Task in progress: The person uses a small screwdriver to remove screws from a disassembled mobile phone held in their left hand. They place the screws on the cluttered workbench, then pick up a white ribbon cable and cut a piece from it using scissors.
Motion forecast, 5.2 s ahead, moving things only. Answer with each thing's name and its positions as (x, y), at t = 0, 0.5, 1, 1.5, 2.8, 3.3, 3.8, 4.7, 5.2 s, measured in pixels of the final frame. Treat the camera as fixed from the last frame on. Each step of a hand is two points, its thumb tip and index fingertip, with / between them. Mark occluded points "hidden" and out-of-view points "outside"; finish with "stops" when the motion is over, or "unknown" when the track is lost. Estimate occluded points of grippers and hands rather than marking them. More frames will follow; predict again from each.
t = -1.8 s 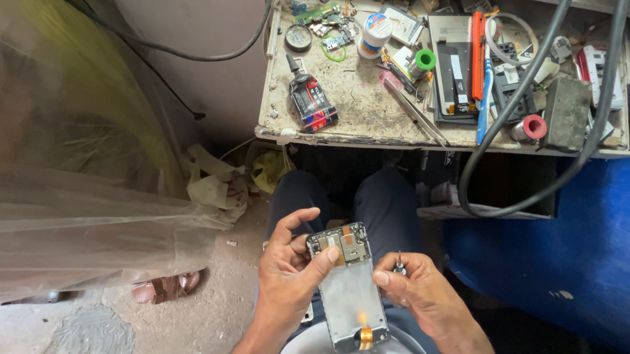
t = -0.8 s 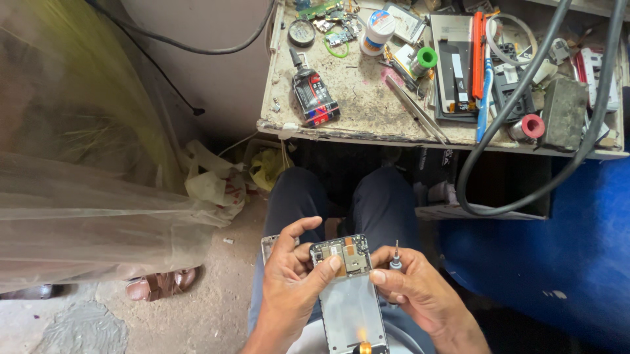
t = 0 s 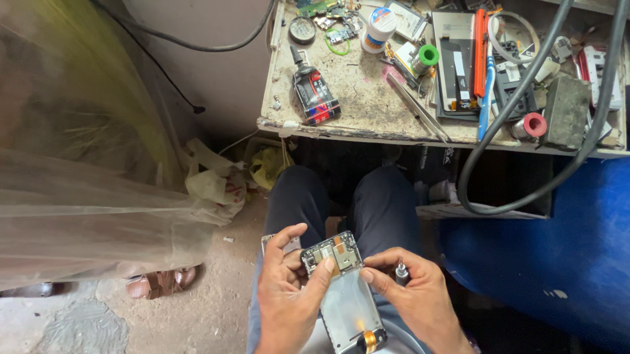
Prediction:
disassembled mobile phone: (345, 293) (340, 298) (338, 300) (337, 300) (337, 302) stops
small precision screwdriver: (402, 271) (379, 276) (372, 275) (371, 276) (371, 274) (372, 274) (371, 273) (395, 271) (395, 272)
left hand: (328, 264)/(303, 227) (323, 270)/(293, 232) (325, 273)/(294, 233) (324, 274)/(293, 234) (326, 277)/(296, 234) (326, 275)/(294, 232) (329, 279)/(298, 235) stops
right hand: (365, 275)/(364, 263) (375, 280)/(373, 260) (371, 279)/(367, 261) (370, 280)/(366, 263) (371, 279)/(366, 261) (373, 279)/(366, 262) (376, 279)/(367, 261) (369, 277)/(357, 281) (368, 281)/(358, 280)

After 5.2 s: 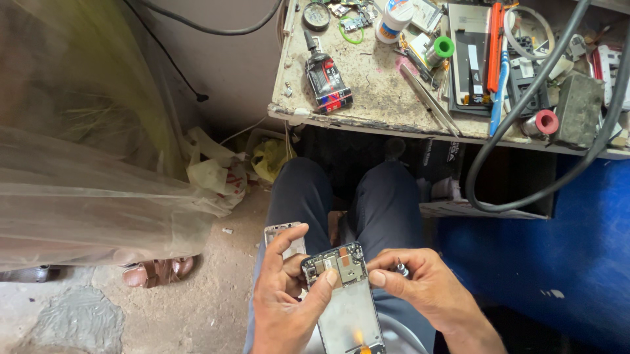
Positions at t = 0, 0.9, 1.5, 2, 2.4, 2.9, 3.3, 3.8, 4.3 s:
disassembled mobile phone: (345, 303) (342, 306) (341, 304) (348, 292) (354, 289) (359, 268) (358, 270) (363, 279) (367, 280)
small precision screwdriver: (402, 269) (395, 274) (388, 269) (384, 251) (386, 249) (402, 230) (401, 231) (405, 241) (411, 241)
left hand: (333, 276)/(302, 228) (330, 279)/(298, 231) (327, 275)/(295, 228) (337, 261)/(312, 214) (344, 259)/(321, 215) (357, 323)/(344, 242) (359, 299)/(332, 222) (359, 243)/(356, 242) (364, 251)/(361, 244)
right hand: (375, 278)/(364, 276) (371, 278)/(361, 280) (368, 276)/(357, 277) (362, 253)/(354, 255) (365, 251)/(358, 247) (379, 230)/(372, 229) (378, 232)/(369, 232) (382, 241)/(373, 240) (385, 243)/(378, 239)

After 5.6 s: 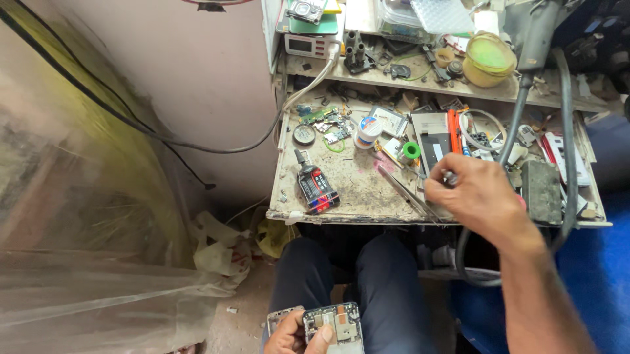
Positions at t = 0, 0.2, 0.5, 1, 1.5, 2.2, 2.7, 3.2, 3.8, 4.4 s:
disassembled mobile phone: (337, 332) (341, 334) (350, 338) outside outside outside outside outside outside outside
small precision screwdriver: (449, 178) (489, 177) (537, 177) (429, 318) (403, 337) (412, 345) outside (403, 347) (397, 345) (388, 335)
black plastic phone cover strip: (423, 177) (441, 172) (492, 160) (365, 311) (346, 327) (358, 353) outside outside outside (332, 352)
left hand: (326, 328)/(324, 319) (330, 326)/(328, 315) (340, 332)/(335, 307) (349, 342)/(345, 314) (349, 348)/(344, 320) outside/(343, 339) outside outside outside (344, 352)/(342, 351)
right hand: (430, 183)/(437, 182) (464, 184)/(463, 172) (506, 173)/(507, 153) (387, 314)/(383, 299) (366, 336)/(362, 320) outside/(368, 326) outside outside outside (364, 345)/(358, 349)

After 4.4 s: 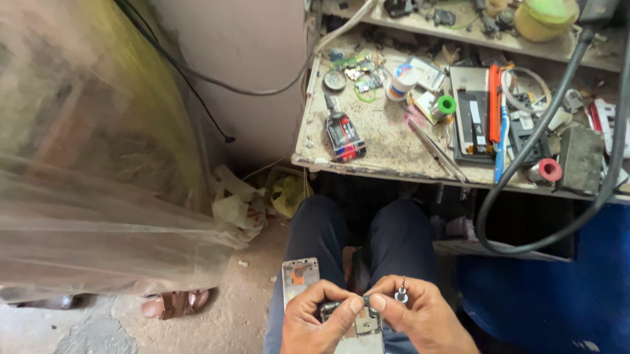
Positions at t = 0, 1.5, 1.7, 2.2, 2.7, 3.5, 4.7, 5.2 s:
disassembled mobile phone: (358, 330) outside outside outside (364, 344) (362, 333) (337, 301) (333, 292)
small precision screwdriver: (402, 295) (435, 328) (439, 332) (424, 333) (413, 303) (407, 293) (400, 252) (408, 137)
black plastic phone cover strip: (345, 305) (372, 345) (380, 348) (370, 342) (359, 315) (350, 309) (320, 258) (317, 257)
left hand: (357, 305)/(355, 305) outside/(369, 337) outside/(367, 343) (359, 345)/(363, 335) (361, 316)/(358, 319) (369, 305)/(364, 305) (332, 254)/(337, 252) (330, 254)/(334, 252)
right hand: (377, 301)/(371, 306) (406, 341)/(401, 332) (410, 345)/(404, 335) (396, 344)/(387, 337) (392, 306)/(376, 310) (383, 302)/(376, 301) (400, 257)/(384, 220) (389, 133)/(396, 118)

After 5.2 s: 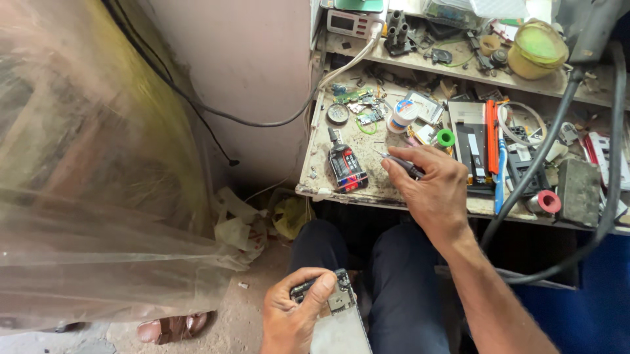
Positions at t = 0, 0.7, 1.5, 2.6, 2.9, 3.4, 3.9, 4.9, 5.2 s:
disassembled mobile phone: (334, 319) (329, 306) (336, 322) (333, 323) (333, 324) (322, 312) (318, 313) (315, 309) (318, 320)
small precision screwdriver: (404, 165) (408, 168) (385, 290) (381, 300) (381, 302) (367, 299) (365, 304) (362, 297) (403, 244)
black plastic phone cover strip: (317, 283) (311, 273) (314, 283) (314, 288) (316, 291) (315, 295) (313, 300) (311, 297) (295, 287)
left hand: (330, 280)/(334, 278) (322, 269)/(326, 267) (327, 278)/(331, 275) (329, 280)/(328, 274) (332, 282)/(328, 275) (328, 285)/(321, 275) (330, 289)/(320, 279) (327, 287)/(318, 277) (307, 280)/(309, 277)
right hand: (386, 161)/(392, 147) (391, 165)/(398, 153) (373, 292)/(378, 276) (369, 301)/(371, 283) (366, 301)/(369, 284) (356, 296)/(364, 283) (349, 320)/(359, 282) (351, 297)/(351, 286) (393, 250)/(392, 234)

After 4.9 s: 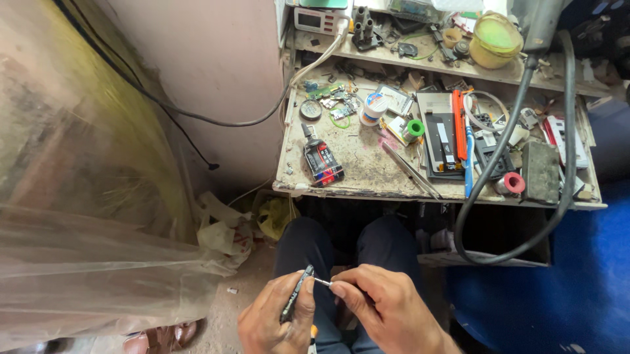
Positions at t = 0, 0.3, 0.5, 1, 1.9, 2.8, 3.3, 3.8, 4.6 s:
disassembled mobile phone: (300, 305) (305, 317) (307, 317) (308, 315) (312, 315) (316, 324) (330, 337) (333, 342) (336, 344)
small precision screwdriver: (346, 290) (385, 235) (393, 181) (367, 154) (377, 252) (359, 284) (368, 301) (366, 315) (369, 319)
black plastic phone cover strip: (296, 293) (281, 284) (287, 285) (288, 285) (289, 277) (292, 285) (308, 300) (309, 302) (313, 304)
left hand: (312, 283)/(303, 273) (293, 277)/(295, 274) (297, 279)/(301, 276) (298, 279)/(303, 278) (296, 270)/(304, 270) (302, 278)/(308, 277) (313, 298)/(325, 293) (303, 305)/(320, 303) (321, 310)/(327, 308)
right hand: (336, 291)/(336, 280) (375, 242)/(374, 226) (380, 185)/(386, 170) (351, 155)/(356, 140) (363, 260)/(371, 244) (344, 291)/(350, 273) (353, 313)/(358, 293) (353, 325)/(358, 306) (356, 329)/(357, 306)

